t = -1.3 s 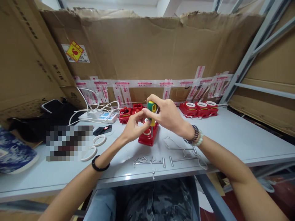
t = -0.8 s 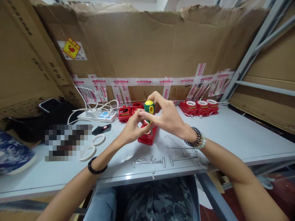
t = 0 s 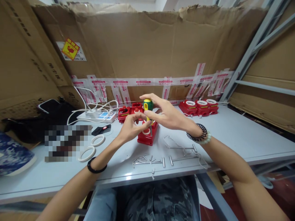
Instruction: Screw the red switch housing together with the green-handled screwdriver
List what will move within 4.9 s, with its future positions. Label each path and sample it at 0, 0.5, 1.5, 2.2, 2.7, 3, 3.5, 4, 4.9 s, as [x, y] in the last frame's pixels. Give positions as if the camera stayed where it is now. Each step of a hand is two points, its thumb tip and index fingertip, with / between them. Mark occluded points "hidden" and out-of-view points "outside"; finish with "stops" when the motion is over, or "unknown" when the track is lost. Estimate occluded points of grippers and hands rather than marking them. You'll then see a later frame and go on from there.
green and yellow screwdriver: [148, 112] [150, 112] [149, 113] [151, 115] [151, 115] [152, 111] [162, 100] [157, 123] [156, 121]
left hand: [152, 122]/[150, 122] [153, 123]/[150, 124] [152, 123]/[148, 125] [149, 140]/[152, 119] [150, 138]/[149, 120] [151, 137]/[145, 124] [143, 136]/[145, 129] [146, 138]/[145, 125] [146, 140]/[145, 127]
right hand: [146, 112]/[140, 101] [148, 113]/[141, 101] [144, 113]/[143, 105] [145, 114]/[146, 106] [147, 108]/[149, 101] [148, 105]/[150, 99] [157, 95]/[160, 93] [150, 116]/[153, 113] [151, 116]/[154, 112]

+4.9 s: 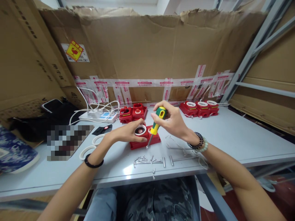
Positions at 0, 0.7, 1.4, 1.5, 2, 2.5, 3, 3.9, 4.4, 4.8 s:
green and yellow screwdriver: [157, 122] [170, 110] [167, 113] [166, 114] [159, 118] [160, 117] [157, 116] [156, 114] [158, 115] [160, 115]
left hand: [147, 140]/[146, 127] [146, 143]/[146, 129] [146, 143]/[146, 130] [146, 143]/[146, 130] [155, 133]/[152, 118] [161, 123]/[159, 121] stops
right hand: [152, 116]/[155, 113] [166, 102]/[168, 101] [162, 108]/[165, 105] [162, 108]/[165, 106] [149, 112]/[153, 106] [153, 112]/[153, 106] [152, 112]/[153, 106] [154, 111]/[149, 100] [154, 113]/[152, 105] [154, 113]/[151, 103]

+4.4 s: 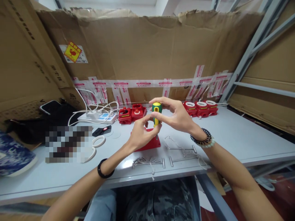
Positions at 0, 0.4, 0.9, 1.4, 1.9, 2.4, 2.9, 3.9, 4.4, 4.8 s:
green and yellow screwdriver: [157, 115] [159, 115] [158, 116] [156, 117] [156, 118] [157, 118] [159, 117] [156, 117] [173, 104] [180, 102]
left hand: [160, 124]/[158, 122] [158, 124]/[157, 123] [159, 125]/[153, 126] [158, 126]/[157, 124] [158, 127]/[157, 125] [159, 128]/[158, 126] [161, 127]/[158, 126] [160, 129]/[158, 124] [147, 128]/[136, 127] [145, 128]/[140, 126]
right hand: [152, 114]/[150, 105] [153, 114]/[150, 104] [156, 111]/[153, 104] [157, 108]/[149, 105] [152, 117]/[147, 107] [155, 117]/[148, 107] [151, 113]/[155, 107] [149, 113]/[152, 107] [168, 100]/[170, 91] [176, 98]/[178, 90]

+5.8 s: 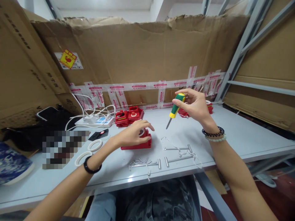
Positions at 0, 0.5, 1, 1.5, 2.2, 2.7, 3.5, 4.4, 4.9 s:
green and yellow screwdriver: [176, 107] [185, 100] [182, 102] [173, 105] [173, 106] [173, 107] [169, 111] [169, 111] [167, 116]
red switch housing with white ring: [136, 140] [137, 139] [137, 139] [137, 139] [137, 139] [136, 138] [131, 127] stops
left hand: [151, 138]/[155, 134] [179, 152]/[180, 151] [157, 128]/[154, 127] [149, 124]/[148, 122] [145, 121]/[142, 122] [143, 143]/[144, 120] [133, 136]/[132, 120] stops
right hand: [174, 101]/[176, 95] [183, 94]/[187, 88] [185, 92]/[187, 88] [179, 96]/[183, 93] [181, 101]/[188, 95] [178, 98]/[182, 95] [173, 102]/[178, 99] [173, 102]/[178, 99] [170, 108]/[171, 108]

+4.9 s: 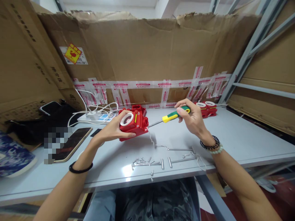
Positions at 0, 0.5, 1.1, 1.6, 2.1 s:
green and yellow screwdriver: [172, 116] [169, 123] [168, 124] [195, 122] [184, 135]
red switch housing with white ring: [134, 125] [138, 134] [140, 136] [142, 134] [145, 133]
metal T-handle key with white string: [181, 150] [181, 150] [181, 150] [181, 150] [172, 142]
left hand: [136, 134]/[134, 117] [142, 143]/[143, 127] [145, 145]/[146, 127] [146, 142]/[144, 126] [149, 139]/[147, 124]
right hand: [176, 108]/[177, 109] [168, 120]/[171, 118] [162, 119]/[171, 121] [187, 128]/[186, 125] [179, 143]/[181, 142]

